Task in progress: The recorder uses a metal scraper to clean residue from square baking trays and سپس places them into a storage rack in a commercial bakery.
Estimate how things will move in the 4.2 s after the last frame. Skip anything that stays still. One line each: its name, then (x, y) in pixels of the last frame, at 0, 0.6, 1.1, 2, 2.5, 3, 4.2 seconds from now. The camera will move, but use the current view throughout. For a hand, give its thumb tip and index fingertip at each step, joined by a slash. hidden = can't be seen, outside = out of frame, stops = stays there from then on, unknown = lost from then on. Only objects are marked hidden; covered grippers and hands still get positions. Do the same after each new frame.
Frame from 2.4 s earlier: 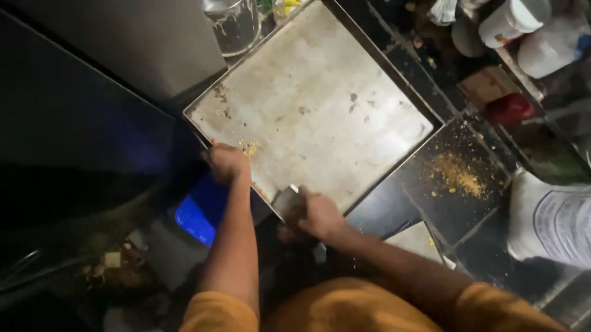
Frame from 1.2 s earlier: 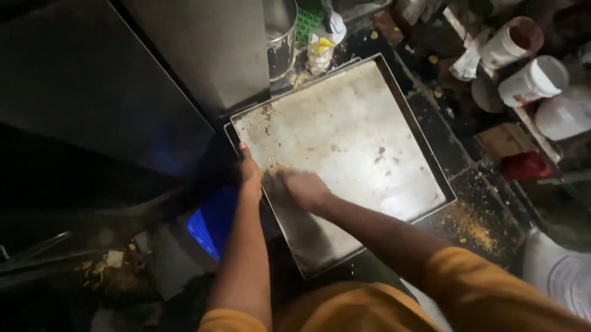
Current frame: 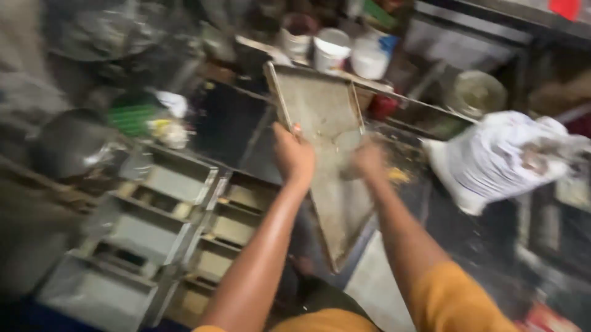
square metal baking tray with dark spots: (325, 152) (339, 143) (347, 149) (335, 113) (336, 99) (363, 104) (396, 73)
flat metal scraper: (351, 166) (328, 103) (389, 101) (318, 162) (386, 143) (464, 143) (335, 196)
left hand: (293, 127)/(285, 129) (317, 119)/(310, 126) (318, 141)/(304, 136) (300, 103)/(292, 105) (298, 97)/(293, 91) (334, 93)/(327, 94) (361, 68)/(358, 43)
right hand: (371, 142)/(385, 133) (327, 112)/(345, 97) (388, 94)/(399, 86) (311, 158)/(321, 147) (384, 143)/(393, 134) (464, 148)/(490, 143) (345, 191)/(355, 185)

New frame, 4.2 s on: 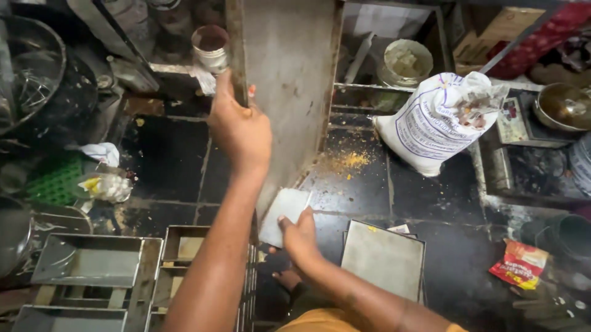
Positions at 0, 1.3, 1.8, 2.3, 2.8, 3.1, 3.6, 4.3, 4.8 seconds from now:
square metal baking tray with dark spots: (286, 88) (271, 136) (223, 155) (181, 226) outside outside outside hidden hidden
flat metal scraper: (284, 216) (491, 72) (360, 98) (286, 142) (143, 258) outside outside hidden hidden
left hand: (248, 91)/(232, 67) (232, 117)/(220, 107) (146, 155)/(142, 159) (62, 316)/(50, 316) outside unknown
right hand: (292, 208)/(302, 198) (470, 75)/(477, 83) (360, 104)/(386, 78) (263, 128)/(281, 141) (108, 273)/(127, 269) outside outside unknown

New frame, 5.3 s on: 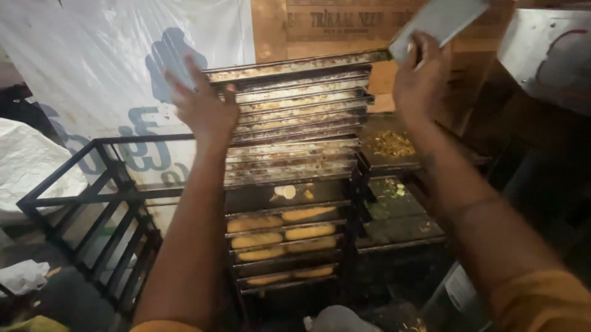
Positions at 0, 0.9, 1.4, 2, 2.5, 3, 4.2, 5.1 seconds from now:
flat metal scraper: (439, 25) outside outside outside outside outside hidden hidden
left hand: (230, 85)/(183, 55) outside unknown
right hand: (414, 47)/(417, 36) outside outside outside outside outside unknown

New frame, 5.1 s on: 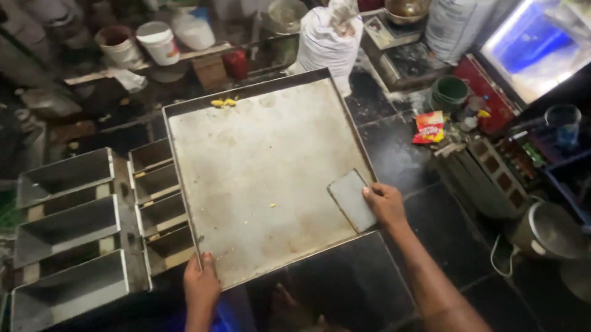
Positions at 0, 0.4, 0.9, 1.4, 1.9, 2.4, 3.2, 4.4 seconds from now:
square metal baking tray with yellow crumbs: (272, 180) (198, 209) (82, 266) (45, 273) (28, 284) (29, 283) (55, 266) (35, 286)
flat metal scraper: (354, 200) (302, 199) (206, 195) (147, 192) (119, 201) (30, 197) outside outside
left hand: (209, 258)/(214, 261) (165, 301)/(174, 302) outside outside outside (128, 326)/(144, 331) (158, 310)/(156, 314) (140, 318)/(148, 308)
right hand: (364, 190)/(367, 199) (309, 186)/(310, 192) (203, 180)/(210, 183) (135, 179)/(148, 182) (104, 190)/(121, 191) (27, 192)/(27, 184) outside outside

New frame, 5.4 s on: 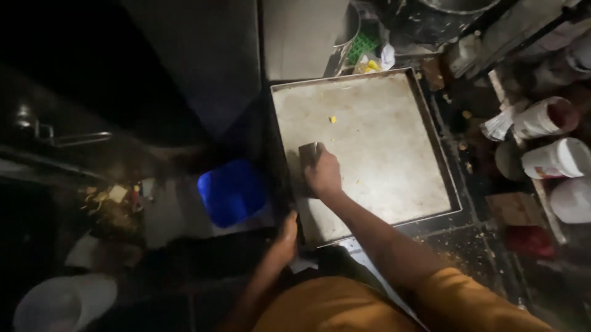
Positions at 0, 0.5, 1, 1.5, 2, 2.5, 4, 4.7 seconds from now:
square metal baking tray with yellow crumbs: (362, 155) (369, 149) (371, 159) (369, 159) (366, 162) (371, 163) (380, 170) (378, 164)
flat metal scraper: (309, 160) (318, 200) (338, 188) (342, 162) (315, 138) (298, 119) (377, 118) (395, 110)
left hand: (297, 212)/(308, 217) (304, 195)/(315, 197) (307, 198)/(312, 206) (304, 198)/(311, 209) (304, 212)/(298, 209) (311, 209)/(300, 201) (309, 147)/(307, 113) (312, 151)/(306, 117)
right hand: (309, 165)/(314, 151) (310, 200)/(317, 198) (338, 194)/(343, 180) (341, 174)/(343, 166) (310, 144)/(314, 138) (297, 121)/(300, 109) (390, 108)/(391, 109) (405, 102)/(411, 96)

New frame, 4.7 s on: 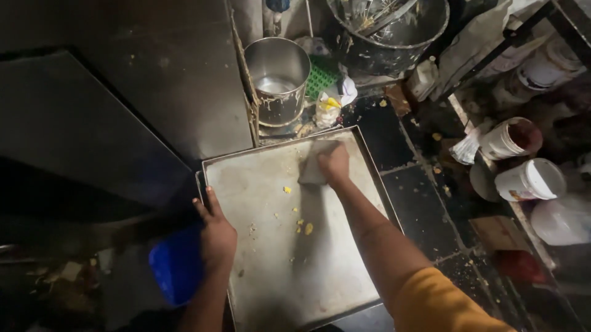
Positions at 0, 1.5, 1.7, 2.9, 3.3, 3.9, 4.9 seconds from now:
square metal baking tray with yellow crumbs: (297, 231) (289, 233) (285, 235) (289, 234) (291, 233) (295, 238) (288, 244)
flat metal scraper: (317, 161) (308, 179) (337, 182) (312, 284) (299, 289) outside (291, 313)
left hand: (218, 227)/(206, 190) (216, 227)/(203, 192) (215, 229)/(202, 193) (211, 237)/(195, 199) (209, 240)/(196, 204) (215, 239)/(199, 204) (209, 240)/(188, 204)
right hand: (325, 152)/(332, 144) (316, 179)/(317, 169) (342, 184)/(346, 172) (311, 290)/(323, 274) (308, 302)/(313, 286) outside outside/(273, 314)

